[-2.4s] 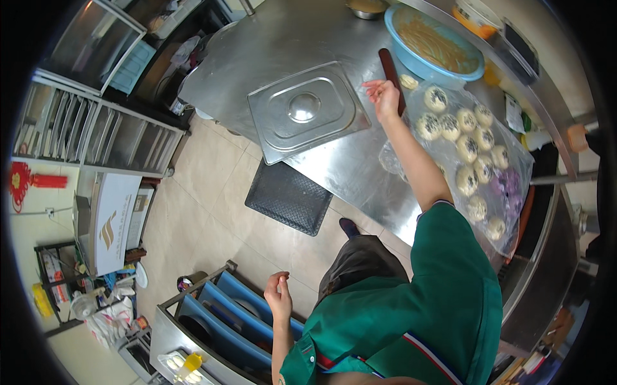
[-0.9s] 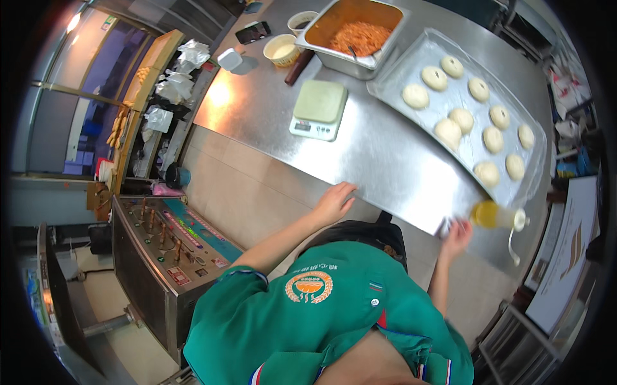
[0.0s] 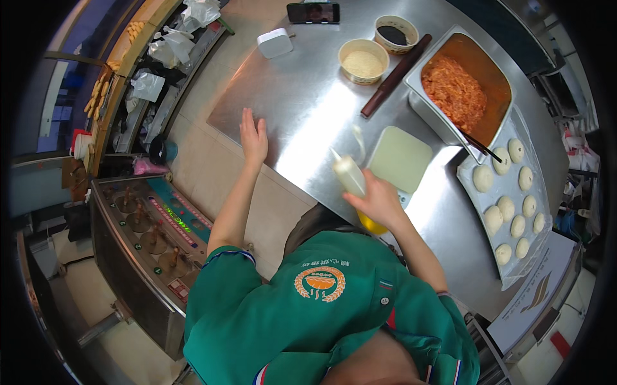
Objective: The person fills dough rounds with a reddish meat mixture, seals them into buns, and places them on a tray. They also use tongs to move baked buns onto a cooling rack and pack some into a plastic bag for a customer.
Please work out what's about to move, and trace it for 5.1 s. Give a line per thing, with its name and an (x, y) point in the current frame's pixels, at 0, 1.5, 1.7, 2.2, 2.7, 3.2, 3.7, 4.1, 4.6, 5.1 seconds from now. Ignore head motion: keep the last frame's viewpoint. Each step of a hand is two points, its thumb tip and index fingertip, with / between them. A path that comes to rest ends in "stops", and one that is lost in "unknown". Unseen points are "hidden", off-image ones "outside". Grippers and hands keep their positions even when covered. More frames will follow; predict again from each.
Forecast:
yellow oil squeeze bottle: (359, 191) (488, 296) stops
white dough round: (505, 208) (505, 208) (500, 203) (521, 221) (311, 141) (315, 147) (317, 146) (270, 124) stops
white dough round: (493, 219) (493, 219) (493, 219) (493, 219) (493, 219) (493, 219) (493, 220) (491, 215) (366, 148) (324, 128)
left hand: (261, 121)/(249, 109) (309, 128)/(308, 103) (320, 151)/(319, 125) (314, 149)/(313, 119) (292, 128)/(289, 99) (330, 128)/(330, 102) (309, 150)/(307, 144) (253, 108)/(251, 94) (270, 102)/(268, 84) (300, 136)/(304, 117)
right hand: (347, 197)/(361, 176) (481, 248)/(490, 247) (508, 208)/(508, 214) (524, 217)/(531, 225) (319, 166)/(312, 150) (467, 202)/(475, 196) (495, 215)/(494, 230) (491, 216)/(506, 213) (363, 153)/(382, 128) (333, 149)/(345, 124)

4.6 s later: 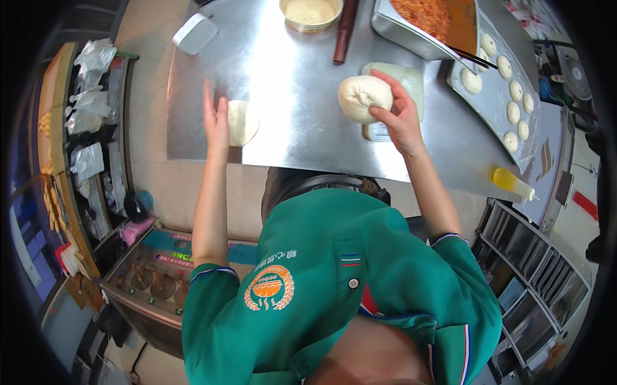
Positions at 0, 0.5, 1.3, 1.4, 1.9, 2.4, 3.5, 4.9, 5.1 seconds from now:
white dough round: (364, 98) (299, 95) (291, 99) (288, 100) (290, 98) (298, 100) (304, 95) (299, 98) (290, 98)
left hand: (227, 98)/(212, 80) (281, 117)/(274, 94) (293, 128)/(284, 99) (288, 126)/(278, 100) (307, 93)/(300, 68) (296, 93)/(282, 77) (310, 107)/(304, 75) (300, 117)/(297, 85) (274, 102)/(264, 93)
right hand: (369, 106)/(373, 70) (322, 113)/(323, 81) (301, 123)/(293, 95) (296, 123)/(285, 97) (323, 120)/(323, 93) (321, 101)/(322, 78) (313, 127)/(323, 87) (304, 121)/(303, 81) (297, 121)/(298, 78)

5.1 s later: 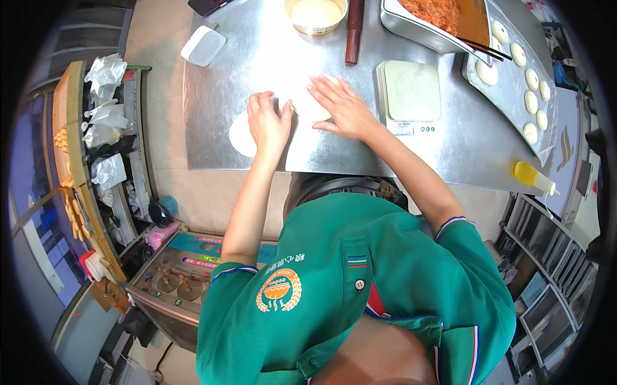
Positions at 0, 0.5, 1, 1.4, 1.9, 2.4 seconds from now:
white dough round: (307, 102) (308, 100) (332, 82) (368, 83) (364, 68) (345, 10)
pair of dark chopsticks: (485, 49) (485, 49) (485, 49) (485, 49) (490, 23) (462, 21)
left hand: (291, 108)/(280, 99) (295, 92)/(282, 91) (288, 86)/(314, 74) (344, 65)/(365, 53) (339, 58)/(352, 44) (321, 3)/outside
right hand: (315, 126)/(312, 83) (307, 127)/(311, 85) (334, 104)/(333, 71) (477, 42)/(505, 42) (476, 17)/(473, 18) (451, 17)/(449, 21)

